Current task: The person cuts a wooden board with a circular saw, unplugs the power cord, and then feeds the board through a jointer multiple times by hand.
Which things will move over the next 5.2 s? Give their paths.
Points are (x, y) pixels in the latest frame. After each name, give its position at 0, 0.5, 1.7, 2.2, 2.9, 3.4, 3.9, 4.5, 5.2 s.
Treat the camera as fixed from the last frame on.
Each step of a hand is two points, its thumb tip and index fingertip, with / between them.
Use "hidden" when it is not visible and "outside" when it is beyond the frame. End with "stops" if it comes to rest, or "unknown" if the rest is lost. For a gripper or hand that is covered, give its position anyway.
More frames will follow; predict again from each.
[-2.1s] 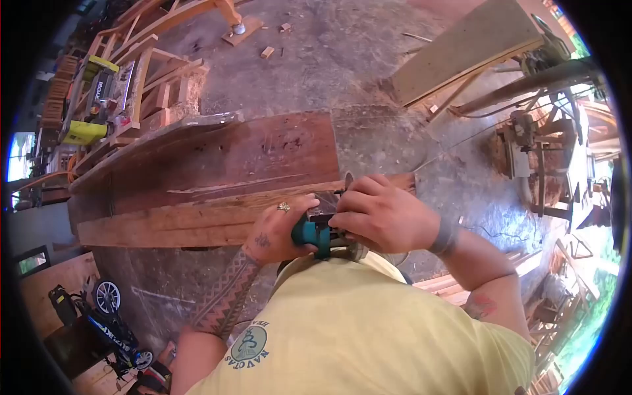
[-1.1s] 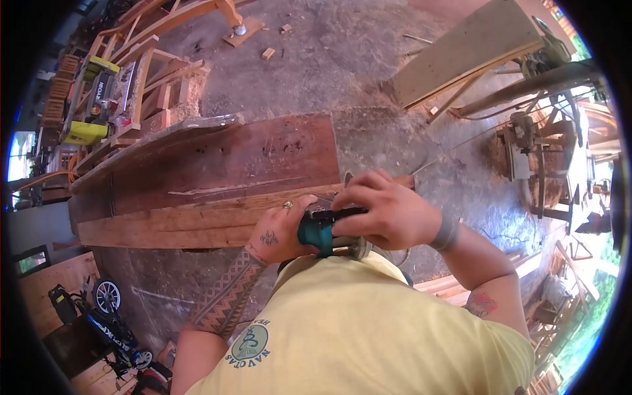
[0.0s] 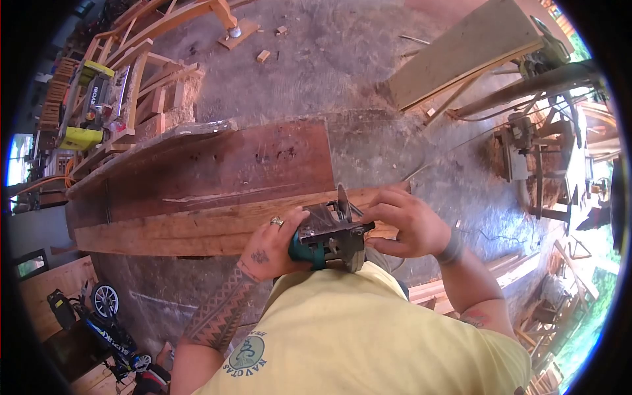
teal circular saw: (332, 235) (330, 236) (328, 235) (328, 232) (329, 234) (330, 235) (317, 238) stops
left hand: (308, 262)/(307, 211) (297, 234)/(297, 218) (294, 237)/(289, 227) (296, 235)/(294, 219) (292, 237)/(297, 215) (292, 238)/(297, 217) (293, 237)/(298, 218) (296, 236)/(300, 216) (296, 229)/(300, 215)
right hand: (375, 241)/(369, 220) (374, 237)/(376, 220) (380, 226)/(367, 208) (382, 210)/(375, 204) (388, 205)/(380, 203) (368, 224)/(366, 208) (335, 251)/(342, 235) (354, 256)/(346, 240) (339, 249)/(336, 228)

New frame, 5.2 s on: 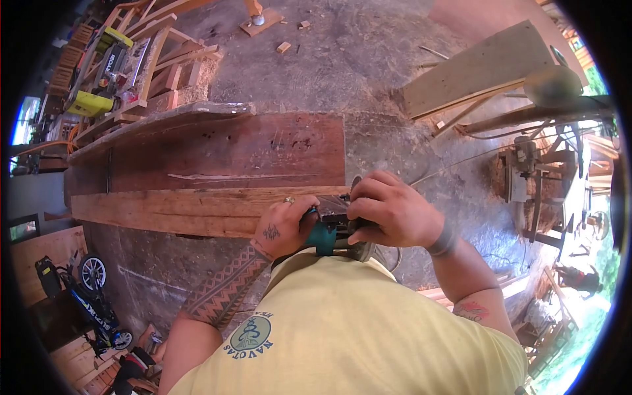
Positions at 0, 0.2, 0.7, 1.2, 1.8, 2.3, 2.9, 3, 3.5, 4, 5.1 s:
teal circular saw: (330, 225) (330, 225) (335, 224) (338, 225) (344, 235) (350, 237) (320, 190) (314, 178) (295, 185) (292, 154) (327, 119)
black power cord with plug: hidden hidden hidden hidden hidden hidden (297, 231) (300, 226) (309, 228) (336, 209) (342, 191)
left hand: (310, 216)/(316, 203) (309, 216)/(315, 203) (313, 216)/(319, 203) (320, 218)/(323, 204) (344, 231)/(337, 206) (346, 236)/(345, 208) (296, 169)/(293, 169) (286, 165)/(284, 165) (273, 180)/(275, 185) (262, 208)/(273, 217) (329, 127)/(329, 84)
right hand: (355, 237)/(356, 216) (344, 234)/(363, 222) (374, 230)/(370, 225) (367, 233)/(377, 225) (385, 233)/(385, 231) (390, 241)/(390, 239) (380, 258)/(376, 250) (362, 258)/(358, 237) (307, 224)/(311, 195) (302, 164)/(298, 142) (352, 112)/(349, 103)

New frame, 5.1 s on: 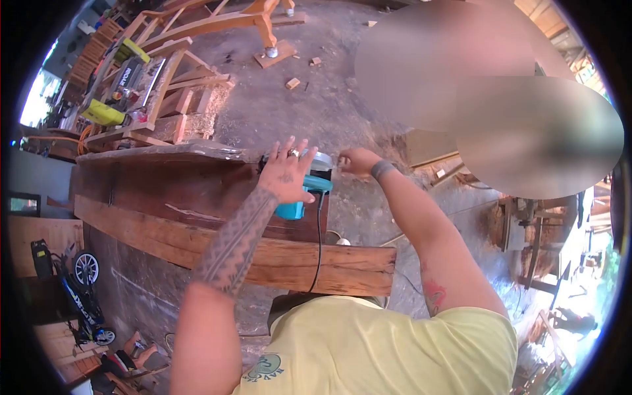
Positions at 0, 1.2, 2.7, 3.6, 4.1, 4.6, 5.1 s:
right hand: (340, 170)/(339, 160) (336, 170)/(339, 166) (335, 183)/(332, 180) (332, 163)/(328, 169) (334, 168)/(334, 164) (328, 161)/(326, 167) (443, 312)/(440, 319)

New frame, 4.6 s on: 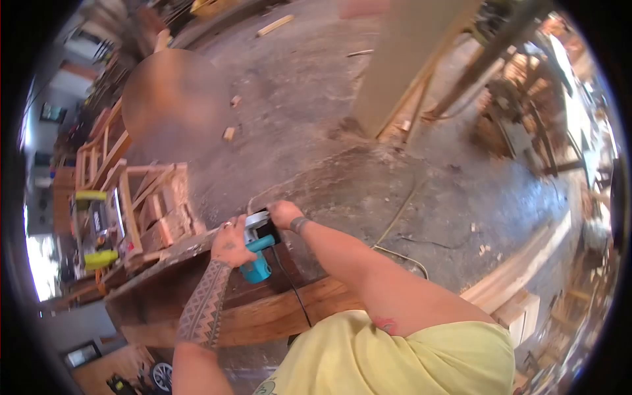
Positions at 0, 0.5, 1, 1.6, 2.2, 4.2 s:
black power cord with plug: (294, 291) (294, 291) (294, 291) (298, 298) (292, 371) hidden
left hand: (254, 257)/(242, 216) (250, 255)/(240, 213) (307, 291)/(314, 280) (314, 333)/(312, 328) outside unknown
right hand: (265, 211)/(270, 215) (468, 275)/(471, 281) outside (382, 384)/(386, 379) (347, 355)/(352, 340) unknown

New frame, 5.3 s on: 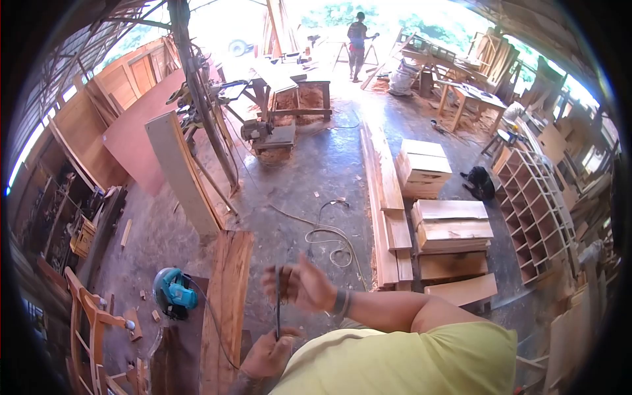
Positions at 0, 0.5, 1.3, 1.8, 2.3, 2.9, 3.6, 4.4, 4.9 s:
black power cord with plug: (278, 311) (357, 230) (334, 139) (325, 106) (365, 94) (370, 104) (365, 97) (391, 132) (409, 227)
left hand: (288, 342)/(294, 338) (287, 345)/(282, 349) (309, 183)/(307, 183) (318, 122)/(318, 130) (285, 169)/(283, 175) (311, 124)/(309, 129) (374, 94)/(375, 96) (429, 114)/(425, 119) (423, 232)/(422, 234)
right hand: (297, 251)/(271, 269) (390, 153)/(385, 158) (340, 97)/(337, 100) (335, 84)/(332, 85) (383, 60)/(380, 60) (380, 82)/(377, 83) (361, 96)/(360, 100) (352, 151)/(353, 160) (304, 270)/(298, 278)

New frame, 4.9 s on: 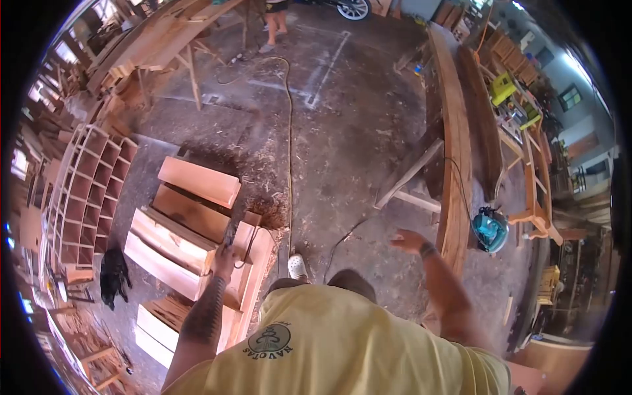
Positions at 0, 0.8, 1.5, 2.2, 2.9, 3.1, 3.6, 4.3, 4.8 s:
black power cord with plug: (242, 259) (274, 186) (265, 125) (302, 63) (273, 42) (277, 51) (278, 51) (269, 57) (274, 56)
yellow extension cord with white socket: (290, 158) (290, 158) (290, 158) (290, 158) (290, 158) (290, 158) (258, 70) (275, 80) (280, 81)
left hand: (229, 243)/(231, 243) (267, 162)/(269, 166) (270, 127)/(266, 130) (298, 28)/(296, 33) (275, 40)/(277, 43) (278, 48)/(281, 51) (278, 48)/(281, 51) (269, 55)/(270, 56) (274, 53)/(277, 55)
right hand: (388, 242)/(392, 237) (390, 172)/(390, 176) (349, 67)/(354, 70) (301, 22)/(303, 23) (254, 49)/(254, 49) (251, 56)/(251, 55) (259, 73)/(256, 70) (280, 68)/(280, 69) (250, 65)/(248, 65)

